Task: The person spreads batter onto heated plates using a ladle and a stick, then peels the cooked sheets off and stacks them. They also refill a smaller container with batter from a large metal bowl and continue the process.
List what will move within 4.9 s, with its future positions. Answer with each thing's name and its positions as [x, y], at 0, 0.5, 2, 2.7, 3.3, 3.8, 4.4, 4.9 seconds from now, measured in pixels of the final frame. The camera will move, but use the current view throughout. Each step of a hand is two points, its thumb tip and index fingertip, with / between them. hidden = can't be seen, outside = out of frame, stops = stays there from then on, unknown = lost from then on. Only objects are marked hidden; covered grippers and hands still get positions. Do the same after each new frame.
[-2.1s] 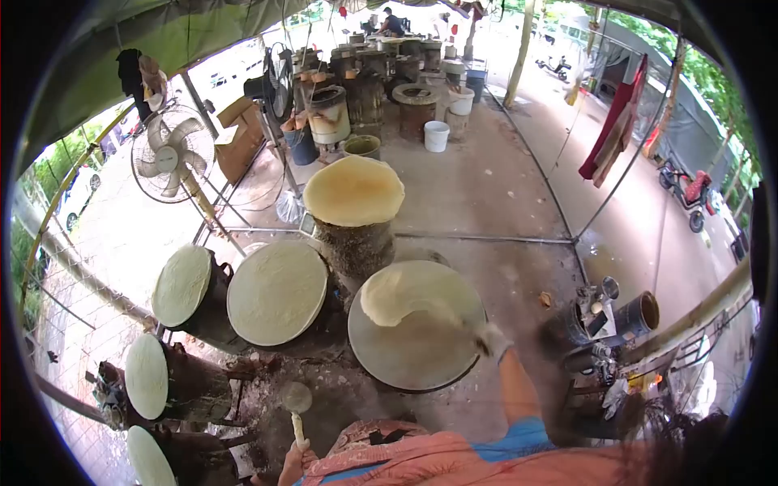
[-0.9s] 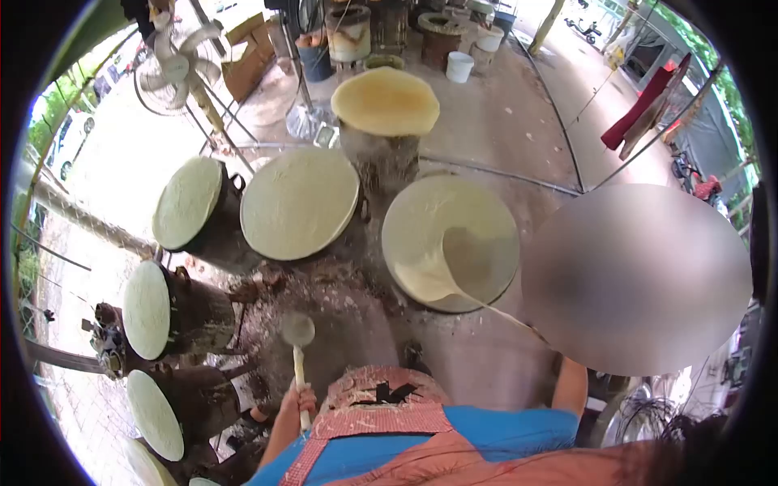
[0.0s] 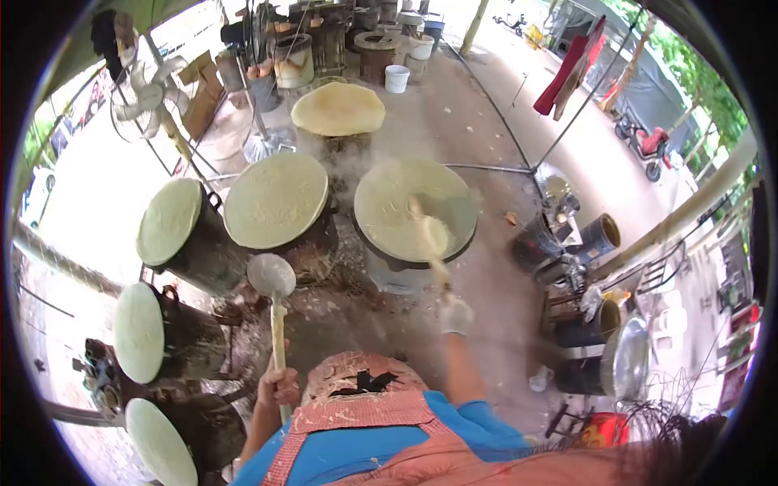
metal ladle with batter-coated handle: [277, 326] [309, 314] [322, 263] [355, 259] [281, 373] outside outside hidden
long flat wooden spreading stick: [433, 253] [460, 217] [469, 228] [416, 246] [263, 294] outside outside hidden
left hand: [278, 372]/[286, 346] [315, 341]/[311, 335] [325, 281]/[321, 278] [368, 275]/[365, 272] [301, 376]/[296, 377] outside outside unknown
right hand: [436, 292]/[440, 298] [462, 258]/[464, 259] [475, 257]/[479, 258] [437, 295]/[444, 296] [321, 298]/[319, 299] outside outside unknown

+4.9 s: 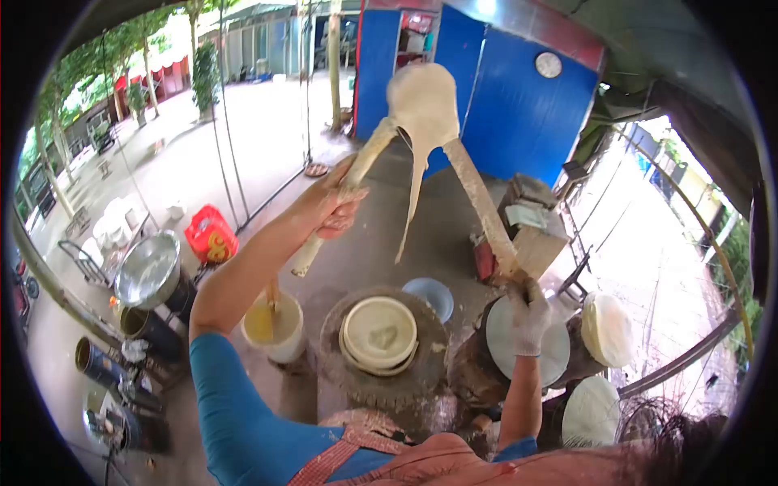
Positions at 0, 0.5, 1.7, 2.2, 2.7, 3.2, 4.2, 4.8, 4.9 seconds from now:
metal ladle with batter-coated handle: [371, 149] [401, 271] [538, 305] [466, 335] [458, 336] [442, 361] [412, 389] [379, 382] [375, 378]
long flat wooden spreading stick: [483, 207] [459, 310] [551, 348] [556, 349] [520, 335] [565, 329] [531, 332] [542, 401] [547, 413]
left hand: [369, 199]/[366, 165] [391, 304]/[377, 310] [525, 321]/[526, 312] [452, 353]/[457, 335] [443, 354]/[449, 336] [450, 382]/[439, 368] [417, 416]/[406, 405] [381, 396]/[372, 389] [374, 394]/[371, 386]
right hand: [510, 290]/[515, 278] [482, 376]/[482, 373] [552, 377]/[552, 378] [548, 369]/[544, 370] [523, 372]/[525, 369] [563, 360]/[559, 360] [557, 354]/[551, 352] [563, 437]/[558, 435] [539, 440]/[536, 437]

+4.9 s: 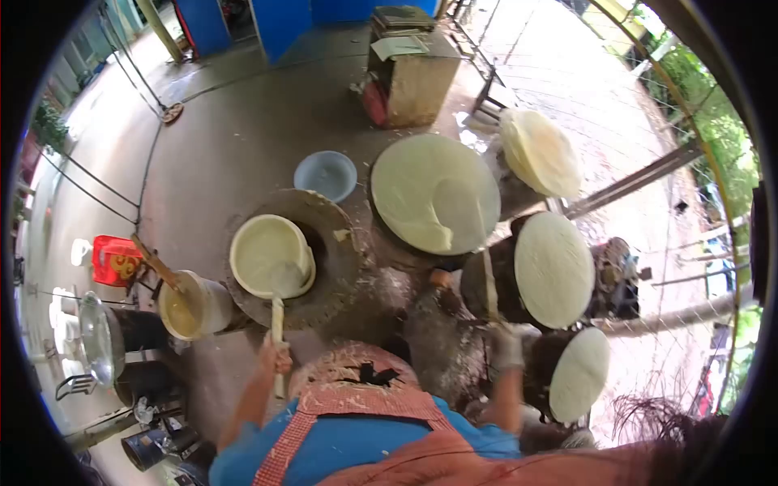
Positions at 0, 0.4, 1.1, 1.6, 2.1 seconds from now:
metal ladle with batter-coated handle: [277, 322] [270, 332] [316, 323] [345, 312] [300, 310]
long flat wooden spreading stick: [490, 286] [454, 269] [476, 246] [492, 189] [494, 229]
left hand: [284, 342]/[279, 331] [268, 366]/[272, 343] [318, 345]/[322, 319] [343, 340]/[342, 318] [314, 338]/[316, 318]
right hand: [491, 323]/[487, 317] [442, 310]/[446, 309] [468, 281]/[471, 282] [498, 220]/[498, 219] [494, 266]/[495, 265]

